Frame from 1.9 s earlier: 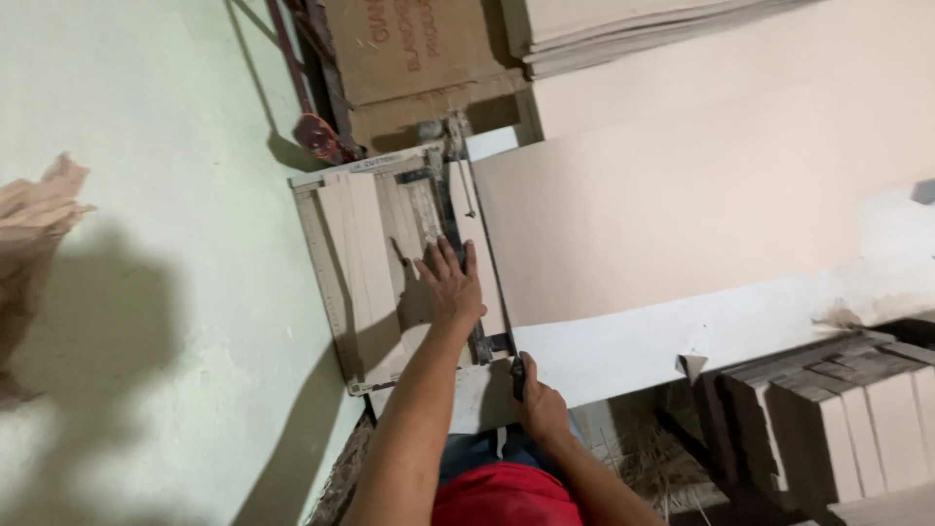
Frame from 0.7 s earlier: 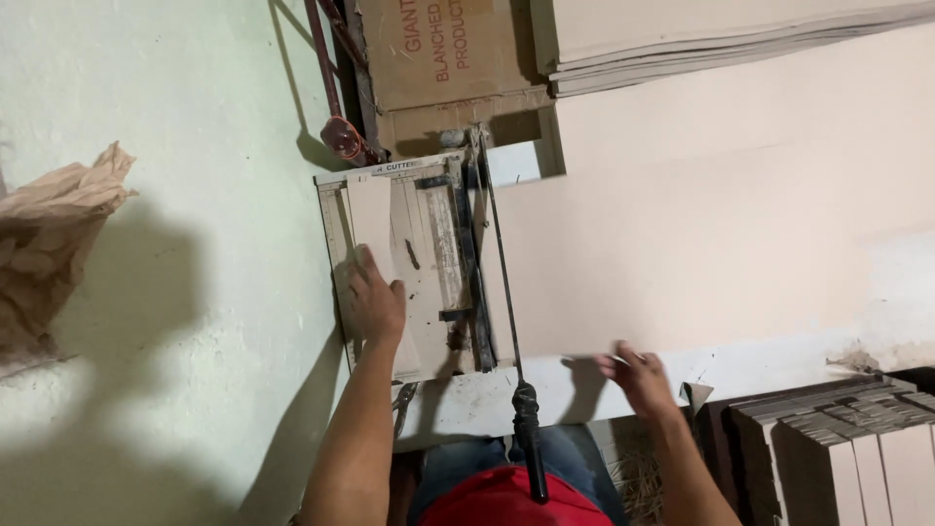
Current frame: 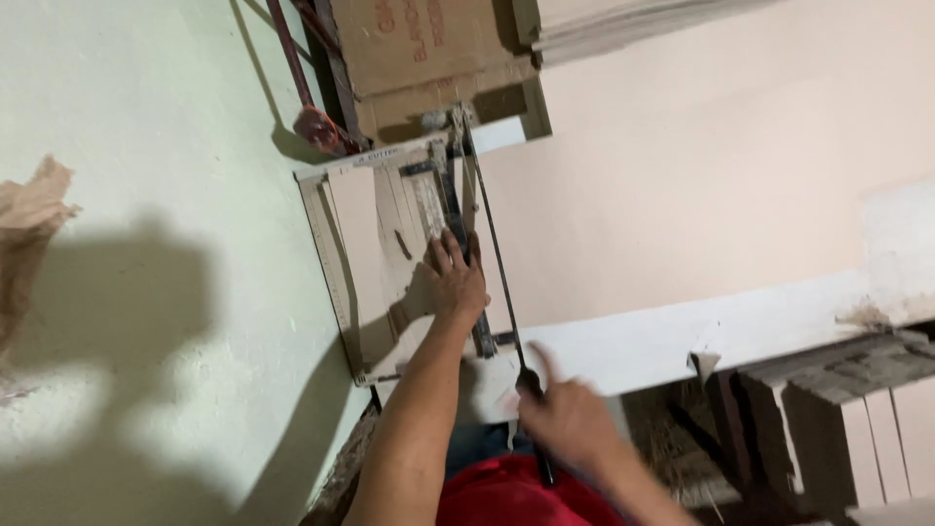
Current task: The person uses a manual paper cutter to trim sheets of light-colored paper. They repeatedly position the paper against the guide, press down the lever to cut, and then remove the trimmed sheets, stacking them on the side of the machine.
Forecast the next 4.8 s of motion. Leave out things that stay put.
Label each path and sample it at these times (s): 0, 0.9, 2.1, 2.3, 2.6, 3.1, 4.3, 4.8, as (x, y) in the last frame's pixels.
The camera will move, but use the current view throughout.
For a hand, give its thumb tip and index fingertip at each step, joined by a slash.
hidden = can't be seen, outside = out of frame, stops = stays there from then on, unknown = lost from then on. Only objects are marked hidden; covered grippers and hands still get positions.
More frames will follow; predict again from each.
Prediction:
paper cutter lever with black handle: (527, 383) (521, 384) (521, 380) (517, 358) (524, 381) (521, 384) (521, 384) (518, 362)
large beige paper sheet: (657, 219) (660, 213) (644, 218) (639, 205) (653, 215) (649, 207) (628, 215) (636, 215)
beige paper strip: hidden hidden hidden (475, 238) (481, 242) (362, 262) hidden hidden
left hand: (484, 297)/(466, 245) (478, 338)/(473, 340) (487, 306)/(468, 238) (485, 305)/(468, 235) (500, 307)/(497, 291) (396, 320)/(397, 324) (483, 303)/(468, 241) (483, 306)/(471, 236)
right hand: (506, 401)/(533, 341) (596, 325)/(599, 325) (505, 411)/(525, 355) (519, 390)/(526, 348) (531, 394)/(538, 354) (506, 351)/(506, 328) (539, 342)/(542, 344) (514, 396)/(525, 350)

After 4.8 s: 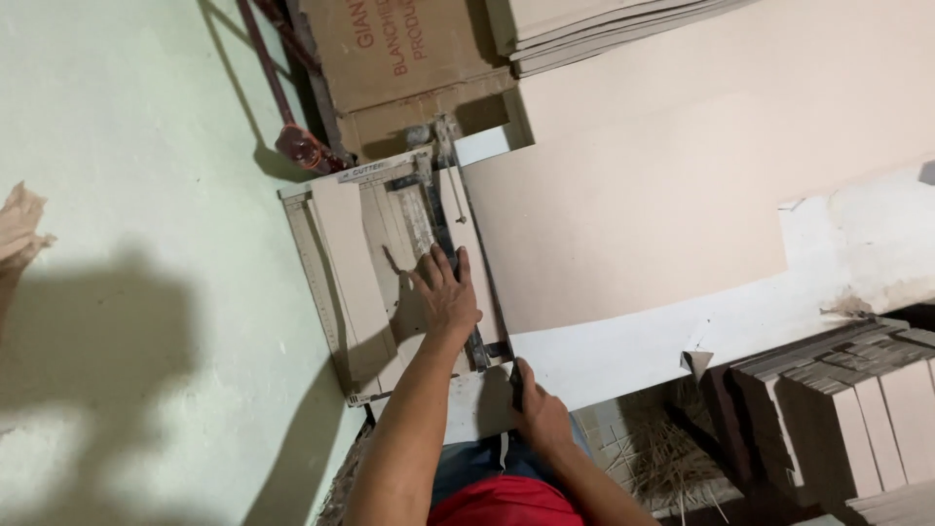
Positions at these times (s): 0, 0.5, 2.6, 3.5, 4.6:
paper cutter lever with black handle: (516, 371) (524, 391) stops
large beige paper sheet: (625, 219) (622, 223) (622, 223) (602, 232) (597, 220)
beige paper strip: (470, 253) (443, 266) hidden hidden hidden
left hand: (478, 316)/(463, 247) (457, 346)/(456, 348) (479, 346)/(470, 353) (484, 301)/(466, 258) (471, 307)/(490, 269)
right hand: (513, 405)/(522, 358) (601, 322)/(605, 325) (597, 326)/(600, 333) (588, 327)/(581, 346) (505, 429)/(536, 366)

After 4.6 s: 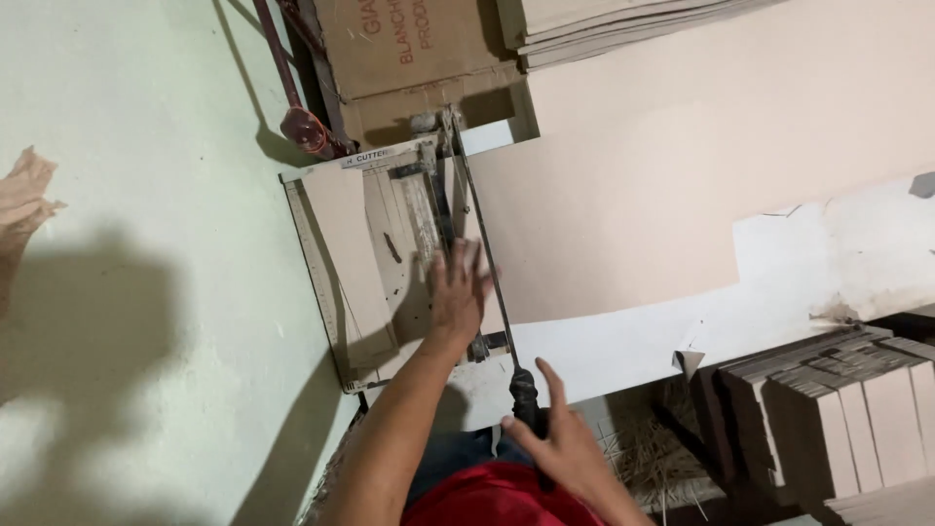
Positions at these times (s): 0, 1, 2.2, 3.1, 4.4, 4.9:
large beige paper sheet: (599, 216) (659, 243) (676, 218) (597, 225) (592, 218) (597, 212)
beige paper strip: hidden hidden hidden hidden (470, 248) (400, 261)
left hand: (470, 298)/(491, 261) (380, 301)/(338, 274) (453, 361)/(422, 323) (468, 333)/(456, 294) (480, 306)/(464, 236) (452, 342)/(455, 348)
right hand: (502, 418)/(534, 358) (736, 292)/(737, 317) (659, 307)/(658, 314) (561, 314)/(564, 329) (507, 397)/(522, 352) (589, 321)/(600, 324)

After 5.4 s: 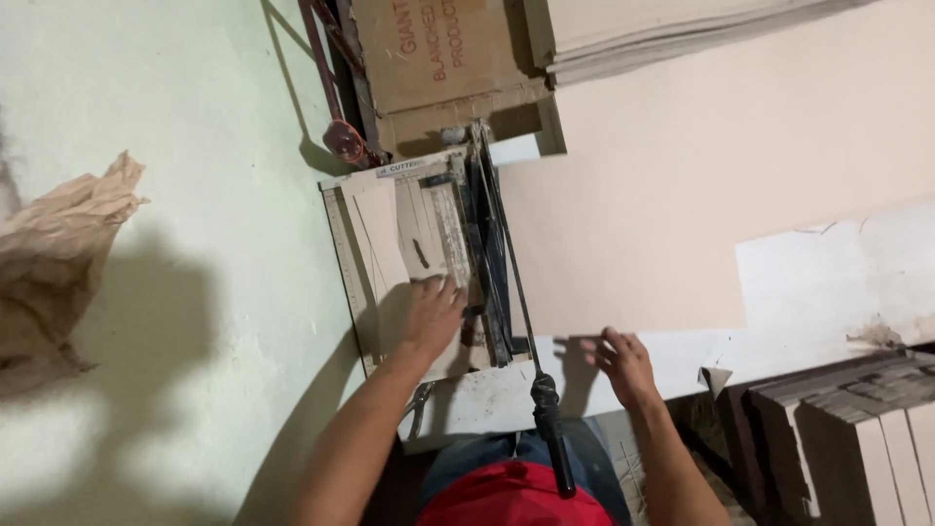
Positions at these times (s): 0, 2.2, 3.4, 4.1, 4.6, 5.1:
paper cutter lever with black handle: (544, 390) (544, 390) (544, 390) (534, 374) (541, 390) (541, 390)
large beige paper sheet: (617, 244) (609, 231) (588, 240) (600, 237) (595, 238) (578, 253)
beige paper strip: hidden hidden hidden (497, 259) (440, 270) hidden
left hand: (456, 321)/(459, 298) (471, 356)/(473, 363) (505, 316)/(488, 255) (506, 318)/(489, 251) (476, 356)/(473, 358) (461, 320)/(463, 286)
right hand: (610, 332)/(614, 339) (604, 333)/(609, 338) (541, 363)/(553, 348) (530, 401)/(541, 359) (598, 336)/(607, 343) (597, 331)/(598, 344)

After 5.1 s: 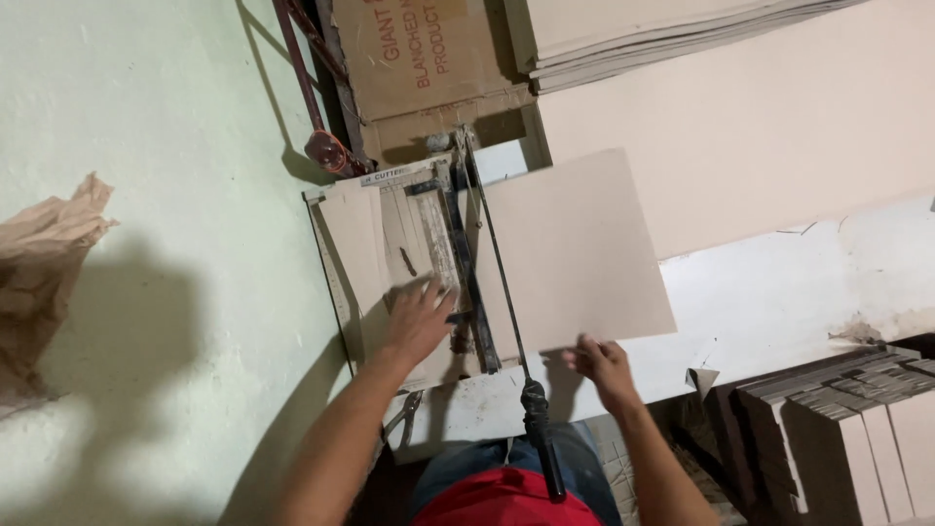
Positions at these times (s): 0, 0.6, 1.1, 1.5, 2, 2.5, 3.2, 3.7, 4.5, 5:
large beige paper sheet: (567, 259) (567, 242) (571, 243) (570, 239) (574, 242) (572, 242) (571, 264) (548, 259) (548, 252) (555, 254)
beige paper strip: hidden hidden (485, 259) (489, 265) (389, 281) hidden hidden hidden hidden hidden
left hand: (451, 329)/(452, 294) (492, 325)/(471, 294) (496, 325)/(477, 258) (495, 297)/(485, 278) (442, 362)/(445, 363) (400, 335)/(391, 318) (389, 288)/(349, 259) (491, 313)/(477, 262) (483, 323)/(472, 260) (480, 319)/(473, 256)
right hand: (587, 336)/(589, 348) (516, 400)/(535, 362) (520, 405)/(531, 368) (527, 409)/(538, 379) (522, 375)/(515, 341) (570, 341)/(574, 346) (621, 333)/(629, 351) (591, 329)/(584, 336) (525, 400)/(536, 370) (518, 420)/(531, 372)

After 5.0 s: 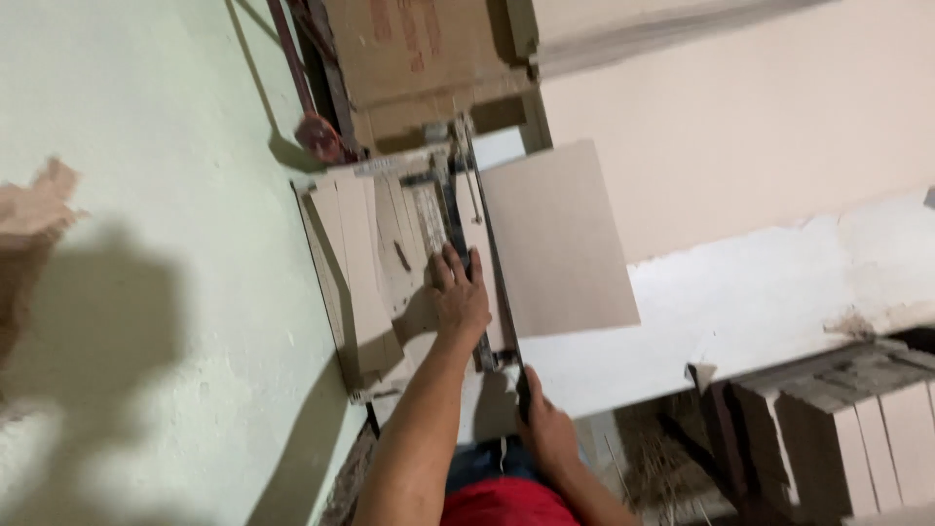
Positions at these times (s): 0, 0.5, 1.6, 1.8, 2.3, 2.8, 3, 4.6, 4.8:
large beige paper sheet: (558, 241) (562, 242) (537, 231) (542, 236) (546, 233) (546, 232) (554, 248) (533, 233) (533, 233)
beige paper strip: (479, 251) (452, 270) hidden hidden hidden hidden hidden hidden hidden
beige paper strip: hidden hidden hidden hidden (481, 244) (406, 259) (370, 271) hidden hidden
beige paper strip: hidden hidden hidden hidden hidden hidden hidden (487, 242) (469, 264)
left hand: (479, 308)/(472, 243) (474, 345)/(485, 342) (488, 316)/(466, 248) (480, 315)/(475, 245) (492, 315)/(477, 245) (443, 347)/(442, 357) (396, 340)/(402, 335) (482, 319)/(509, 278) (494, 345)/(489, 353)
right hand: (517, 411)/(531, 363) (588, 334)/(604, 330) (506, 421)/(538, 361) (520, 413)/(530, 366) (518, 410)/(531, 362) (605, 308)/(634, 283) (622, 311)/(622, 291) (537, 393)/(544, 358) (572, 319)/(593, 304)

